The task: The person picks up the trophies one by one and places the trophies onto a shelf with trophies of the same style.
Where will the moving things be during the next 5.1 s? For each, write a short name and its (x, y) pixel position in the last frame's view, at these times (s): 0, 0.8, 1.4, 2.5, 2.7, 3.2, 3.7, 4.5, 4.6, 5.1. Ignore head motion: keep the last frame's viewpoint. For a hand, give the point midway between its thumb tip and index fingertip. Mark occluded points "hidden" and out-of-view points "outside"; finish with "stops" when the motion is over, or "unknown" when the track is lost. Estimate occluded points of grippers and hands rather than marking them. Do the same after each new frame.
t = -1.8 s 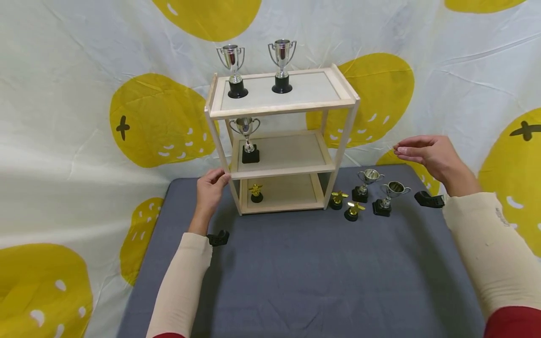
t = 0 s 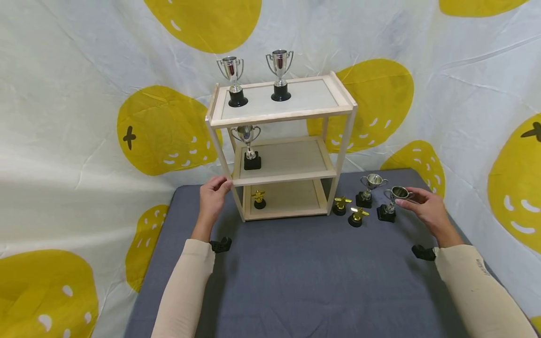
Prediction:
silver cup trophy with square black base: (391, 205) (392, 205) (392, 205) (393, 202) (393, 201) (396, 200) (392, 198) (379, 194) (378, 193) (371, 192)
right hand: (409, 197) (404, 192) (405, 192) (407, 189) (406, 189) (410, 188) (406, 186) (392, 180) (392, 180) (384, 177)

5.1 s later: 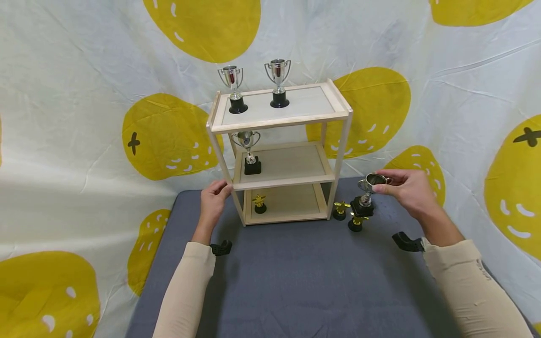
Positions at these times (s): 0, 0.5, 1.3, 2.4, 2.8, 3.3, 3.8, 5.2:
silver cup trophy with square black base: (368, 195) (357, 193) (342, 190) (321, 183) (313, 179) (308, 176) (305, 171) (294, 162)
right hand: (381, 181) (370, 179) (353, 174) (331, 167) (321, 162) (315, 159) (312, 155) (301, 146)

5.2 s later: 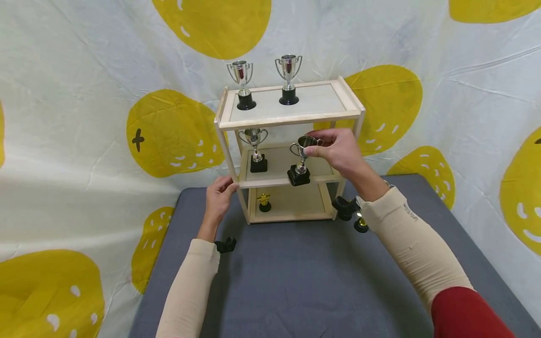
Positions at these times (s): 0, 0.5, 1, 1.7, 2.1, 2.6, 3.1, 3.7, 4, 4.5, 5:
silver cup trophy with square black base: (303, 161) (300, 159) (298, 156) (295, 154) (292, 151) (290, 150) stops
right hand: (310, 144) (308, 141) (304, 137) (302, 131) (298, 128) (296, 125) (294, 124) stops

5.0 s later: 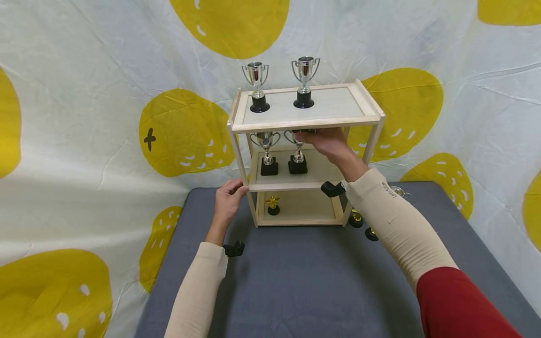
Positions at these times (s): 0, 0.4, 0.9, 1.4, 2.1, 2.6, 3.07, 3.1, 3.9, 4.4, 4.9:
right hand: (304, 125) (304, 125) (304, 125) (304, 126) (304, 130) (314, 142) (325, 150) (326, 151) (338, 167) (352, 175) (363, 180)

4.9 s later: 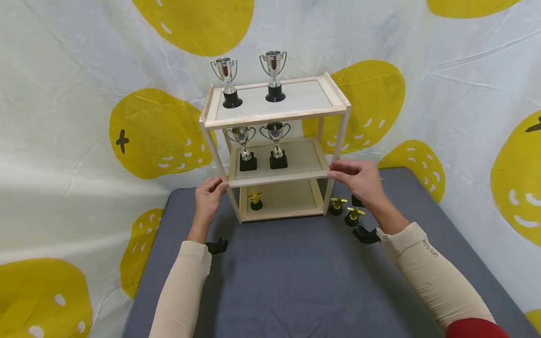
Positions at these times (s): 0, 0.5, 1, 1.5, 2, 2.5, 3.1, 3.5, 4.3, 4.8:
silver cup trophy with square black base: (358, 200) (358, 200) (358, 200) (358, 200) (358, 200) (358, 200) (360, 187) (362, 188) (366, 188) (370, 186)
right hand: (336, 169) (346, 170) (356, 169) (365, 169) (373, 170) (375, 174) (371, 177) (372, 177) (373, 178) (376, 177)

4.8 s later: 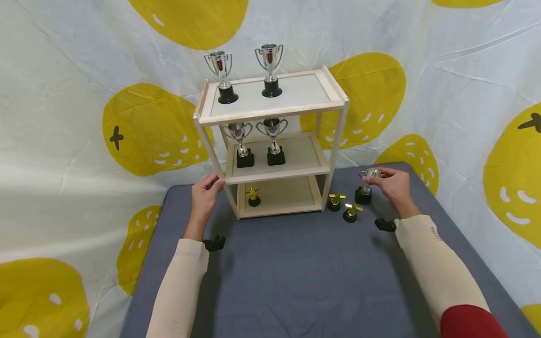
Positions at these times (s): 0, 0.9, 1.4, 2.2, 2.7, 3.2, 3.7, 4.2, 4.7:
silver cup trophy with square black base: (367, 187) (369, 183) (371, 181) (370, 181) (366, 183) (361, 184) (354, 187) (344, 186) (332, 183)
right hand: (375, 174) (378, 167) (379, 164) (379, 164) (374, 165) (369, 165) (362, 167) (352, 167) (340, 164)

